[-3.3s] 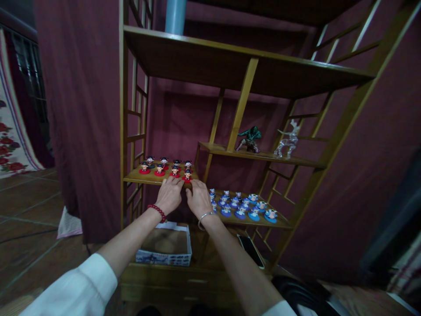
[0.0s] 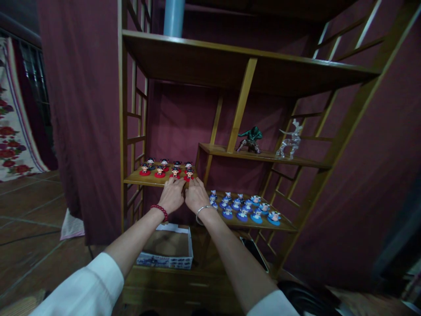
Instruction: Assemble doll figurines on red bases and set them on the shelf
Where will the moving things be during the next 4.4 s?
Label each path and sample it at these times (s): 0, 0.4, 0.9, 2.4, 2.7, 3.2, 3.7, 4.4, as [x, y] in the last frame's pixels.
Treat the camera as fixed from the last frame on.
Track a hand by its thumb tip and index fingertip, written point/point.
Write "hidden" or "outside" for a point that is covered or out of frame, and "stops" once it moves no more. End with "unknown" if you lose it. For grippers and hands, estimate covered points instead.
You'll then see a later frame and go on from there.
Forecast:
left hand: [182, 190]/[187, 182] [176, 190]/[181, 182] [174, 189]/[175, 181] [170, 188]/[173, 182] [161, 186]/[163, 182] [158, 186]/[159, 180] [159, 187]/[159, 180] [161, 192]/[162, 185]

